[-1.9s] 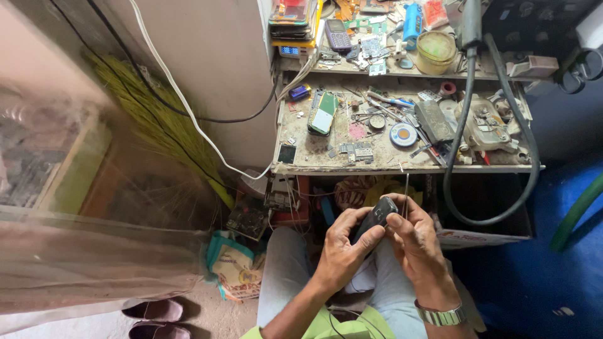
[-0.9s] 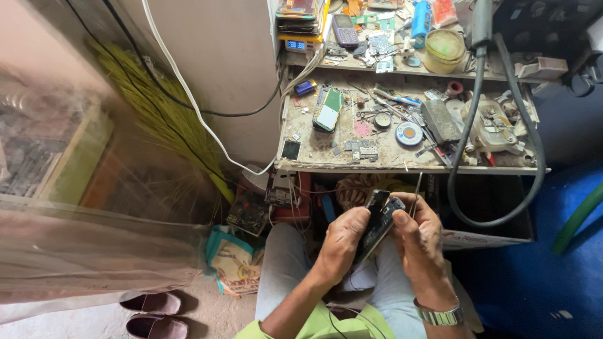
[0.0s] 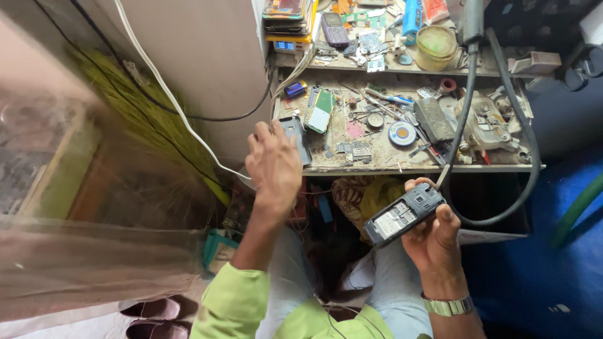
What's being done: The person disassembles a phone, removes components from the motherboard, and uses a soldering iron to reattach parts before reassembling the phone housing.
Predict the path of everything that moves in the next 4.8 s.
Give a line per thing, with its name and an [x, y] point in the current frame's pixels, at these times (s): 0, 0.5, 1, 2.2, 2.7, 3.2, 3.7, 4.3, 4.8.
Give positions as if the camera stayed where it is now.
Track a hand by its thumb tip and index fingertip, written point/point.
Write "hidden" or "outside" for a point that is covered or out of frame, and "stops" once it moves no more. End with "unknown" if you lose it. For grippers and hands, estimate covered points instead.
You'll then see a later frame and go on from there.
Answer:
black phone body: [404, 215] [329, 220] [329, 224] [327, 238] [321, 241] [326, 247] stops
long metal tweezers: [441, 180] [395, 155] [384, 135] [394, 149] stops
grey rectangular block: [433, 121] [433, 121] [433, 121] [434, 106] [407, 120] stops
left hand: [299, 137]/[278, 125] [337, 228]/[338, 210] [328, 220]/[341, 203] [324, 227]/[339, 218] [318, 231]/[332, 220] [322, 236]/[337, 227] stops
right hand: [445, 208]/[419, 182] [397, 169]/[402, 152] [384, 150]/[385, 138] [424, 118]/[449, 106] [438, 110]/[445, 111] [446, 154]/[457, 145] [443, 141]/[453, 132] [451, 107]/[458, 106] [548, 91]/[548, 94]

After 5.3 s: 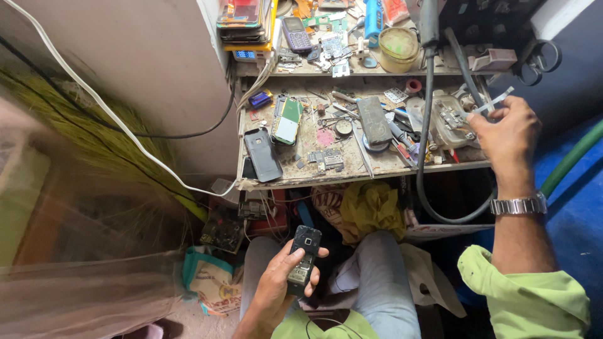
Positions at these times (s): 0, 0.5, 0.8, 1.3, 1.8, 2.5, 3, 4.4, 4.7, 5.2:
black phone body: [302, 259] [302, 259] [303, 260] [303, 259] [304, 260] [304, 260] [303, 260] [298, 260] [297, 259] [287, 262]
bunch of metal phone scraps: [455, 121] [455, 121] [455, 121] [455, 121] [453, 111] [451, 101] [454, 109] [462, 95] [459, 72] [459, 68]
thin white strip with metal piece: [492, 103] [486, 113] hidden hidden hidden hidden hidden hidden hidden hidden
left hand: [299, 247]/[312, 238] [298, 249]/[312, 238] [299, 249]/[312, 238] [300, 249]/[314, 239] [299, 250]/[314, 240] [299, 249]/[314, 239] [301, 250]/[314, 239] [299, 253]/[309, 242] [298, 253]/[307, 241] [288, 257]/[296, 243]
right hand: [471, 116]/[498, 108] [476, 120]/[500, 112] [447, 123]/[461, 107] [443, 122]/[456, 103] [445, 123]/[459, 103] [445, 113]/[457, 89] [445, 120]/[458, 95] [470, 97]/[472, 86] [473, 56]/[473, 46] [463, 62]/[455, 56]

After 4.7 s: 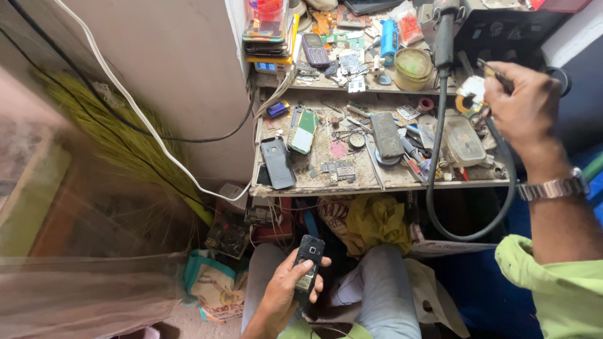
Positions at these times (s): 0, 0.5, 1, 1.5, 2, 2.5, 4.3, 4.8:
black phone body: [307, 266] [295, 270] [295, 272] [288, 275] [287, 274] [284, 273] hidden hidden
bunch of metal phone scraps: [474, 94] [473, 91] [445, 51] [407, 9] [407, 44] [398, 53] [411, 60] [411, 60]
left hand: [309, 260]/[317, 250] [296, 265]/[305, 252] [296, 266]/[305, 255] [289, 267]/[298, 259] stops
right hand: [486, 80]/[487, 70] [476, 84]/[468, 79] [455, 42]/[448, 37] [422, 15]/[422, 7] [409, 50]/[421, 43] [400, 60]/[412, 49] outside outside

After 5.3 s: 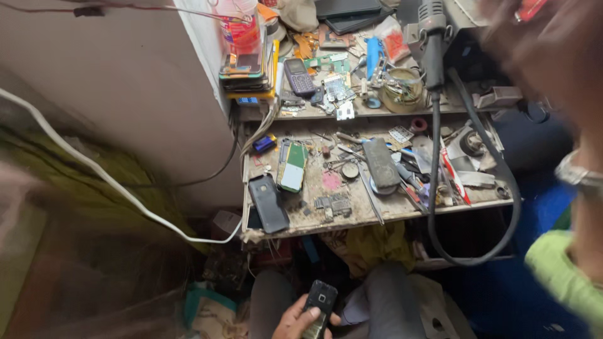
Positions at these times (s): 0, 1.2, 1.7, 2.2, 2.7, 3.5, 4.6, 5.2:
black phone body: [318, 311] [307, 336] [306, 335] [309, 334] [310, 334] [308, 336] [322, 265] [301, 286]
grey rectangular block: [381, 164] [472, 186] stops
small grey screwdriver: hidden hidden hidden hidden [419, 179] [424, 158] [394, 225] [338, 210]
left hand: [314, 307]/[324, 295] [307, 336]/[315, 319] [306, 335]/[314, 318] [307, 333]/[315, 317] [309, 333]/[317, 316] [307, 334]/[316, 318] [309, 253]/[330, 238] [289, 272]/[313, 271]
right hand: [443, 79]/[447, 65] [464, 193]/[478, 182] [420, 183]/[417, 172] [421, 170]/[421, 167] [423, 172]/[420, 166] [432, 176]/[433, 161] [398, 234]/[394, 217] [332, 218]/[343, 204]

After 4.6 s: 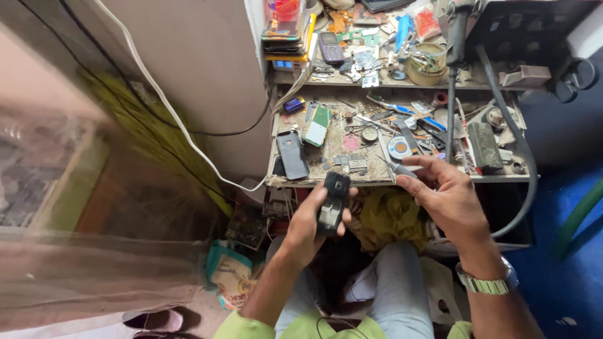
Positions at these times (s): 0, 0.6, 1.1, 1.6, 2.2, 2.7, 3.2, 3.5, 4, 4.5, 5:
black phone body: [332, 203] [312, 222] [329, 217] [346, 177] [347, 181] [352, 181] [357, 182] [356, 185] [363, 184] stops
long metal tweezers: [386, 156] [386, 156] [386, 156] [419, 144] [411, 135] stops
small grey screwdriver: [401, 170] [351, 163] [400, 163] [425, 153] [398, 171] [393, 118] [421, 152] [424, 167] [421, 165] [411, 160] [397, 157]
left hand: [321, 190]/[341, 182] [302, 207]/[323, 210] [320, 200]/[339, 200] [348, 172]/[352, 154] [349, 174]/[355, 163] [352, 175]/[357, 162] [358, 178]/[358, 156] [359, 180]/[359, 159] [366, 181]/[362, 154] [365, 183]/[364, 159] [366, 184]/[367, 160]
right hand: [405, 178]/[403, 165] [345, 169]/[356, 159] [390, 166]/[406, 164] [412, 160]/[424, 157] [388, 176]/[399, 172] [390, 125]/[393, 128] [410, 155]/[410, 159] [412, 171]/[422, 158] [413, 168]/[417, 159] [401, 167]/[405, 154] [390, 163]/[392, 151]

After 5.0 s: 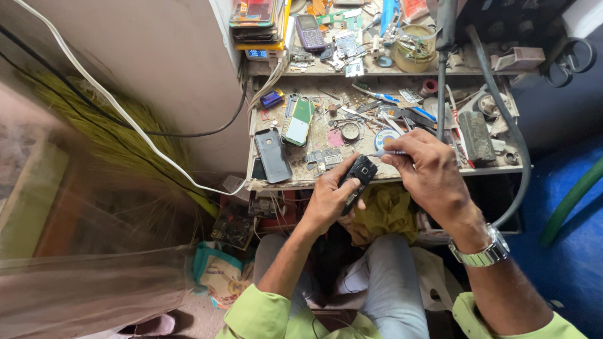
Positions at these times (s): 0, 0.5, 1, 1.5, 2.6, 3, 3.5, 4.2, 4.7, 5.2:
small grey screwdriver: [391, 153] [379, 149] [381, 145] [382, 145] [381, 146] [385, 146] [382, 146] stops
right hand: [383, 159]/[385, 146] [373, 154]/[384, 153] [376, 152]/[380, 138] [379, 156]/[379, 137] [379, 154]/[377, 142] [387, 152]/[380, 145] [380, 153]/[380, 142] [375, 150]/[379, 139] stops

